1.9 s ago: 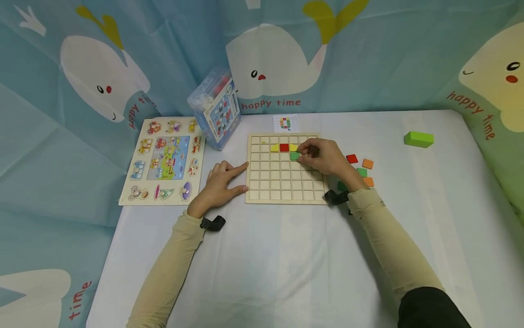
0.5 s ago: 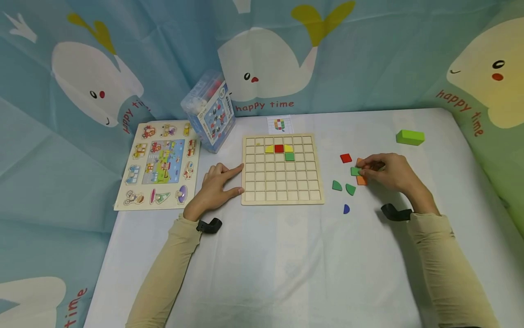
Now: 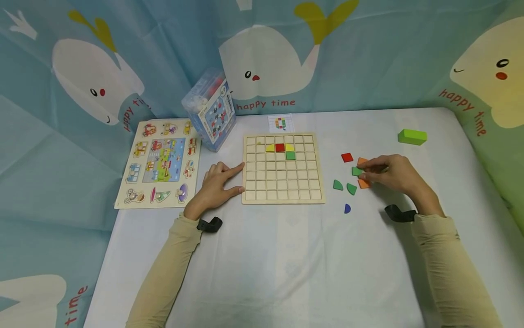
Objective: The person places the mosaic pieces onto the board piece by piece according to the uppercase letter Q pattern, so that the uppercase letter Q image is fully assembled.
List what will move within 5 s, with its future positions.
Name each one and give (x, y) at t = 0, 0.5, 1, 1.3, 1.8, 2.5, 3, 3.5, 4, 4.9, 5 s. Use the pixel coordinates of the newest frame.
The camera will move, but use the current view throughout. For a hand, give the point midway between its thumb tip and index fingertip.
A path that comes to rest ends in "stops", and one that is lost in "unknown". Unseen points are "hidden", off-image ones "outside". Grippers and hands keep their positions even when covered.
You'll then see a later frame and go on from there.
green square mosaic tile: (357, 171) (356, 170) (349, 162) (336, 160) (315, 159) (299, 161) (294, 162) stops
right hand: (371, 173) (370, 172) (363, 164) (351, 160) (328, 158) (312, 160) (307, 162) (305, 164) (305, 165) (306, 164) (309, 163)

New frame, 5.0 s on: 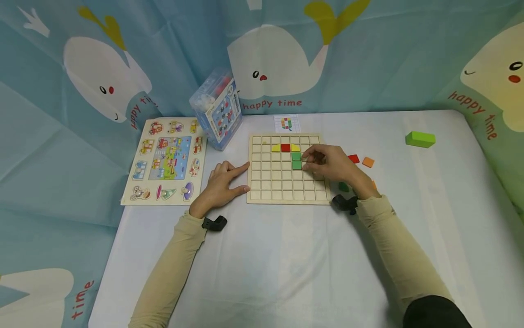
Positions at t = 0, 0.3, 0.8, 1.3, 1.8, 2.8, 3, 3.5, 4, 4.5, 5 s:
orange square mosaic tile: (368, 162) (368, 162) (367, 162) (367, 162) (363, 166) (355, 171) (355, 171) (353, 166) (339, 163) (317, 157) (297, 155)
right hand: (315, 164) (340, 158) (370, 159) (372, 163) (369, 165) (367, 174) (367, 174) (368, 169) (353, 162) (330, 155) (309, 154)

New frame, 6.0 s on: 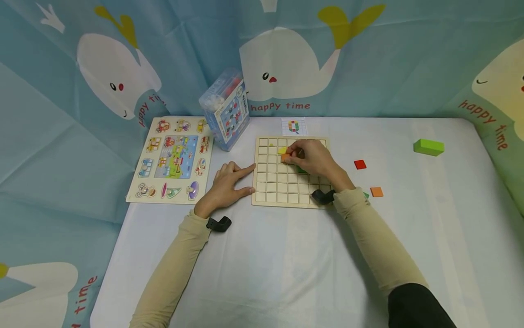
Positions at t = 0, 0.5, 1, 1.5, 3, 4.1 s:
orange square mosaic tile: (377, 191) (377, 191) (377, 191) (377, 191) (376, 192) (367, 178)
right hand: (297, 158) (294, 159) (295, 160) (307, 159) (390, 192) (380, 178)

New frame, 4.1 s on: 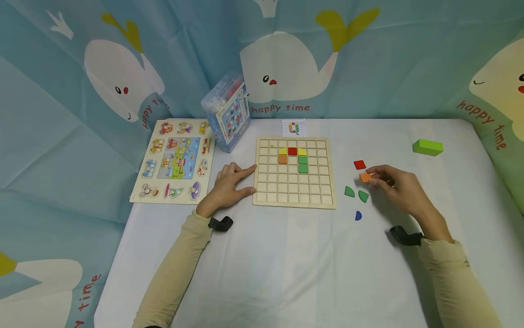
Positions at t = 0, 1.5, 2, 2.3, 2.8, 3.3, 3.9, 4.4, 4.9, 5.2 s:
orange square mosaic tile: (366, 178) (320, 161) (303, 162) (294, 163) (285, 166) stops
right hand: (380, 178) (333, 160) (317, 161) (308, 163) (299, 166) (297, 167) (297, 168) (296, 168) (296, 168) (300, 166)

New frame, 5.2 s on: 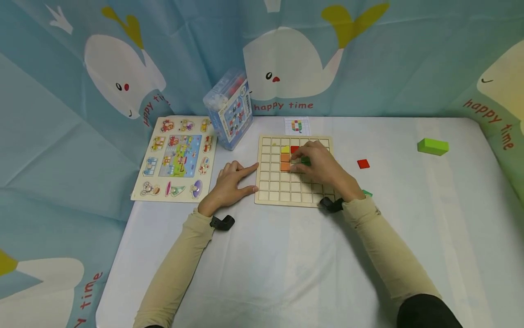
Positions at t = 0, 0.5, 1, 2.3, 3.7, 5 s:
green quarter-circle mosaic tile: (353, 191) (353, 191) (353, 191) (351, 189) (353, 177) (328, 172)
right hand: (303, 165) (342, 162) (362, 182) (360, 192) (366, 176) (340, 174)

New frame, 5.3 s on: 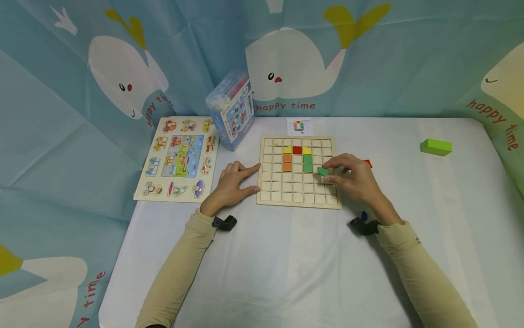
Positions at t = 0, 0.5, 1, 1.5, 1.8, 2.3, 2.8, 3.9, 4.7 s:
green quarter-circle mosaic tile: (323, 171) (307, 170) (298, 171) (291, 174) stops
right hand: (334, 174) (319, 174) (309, 175) (303, 177) (301, 179) (298, 179) (298, 179) (299, 178) (338, 168)

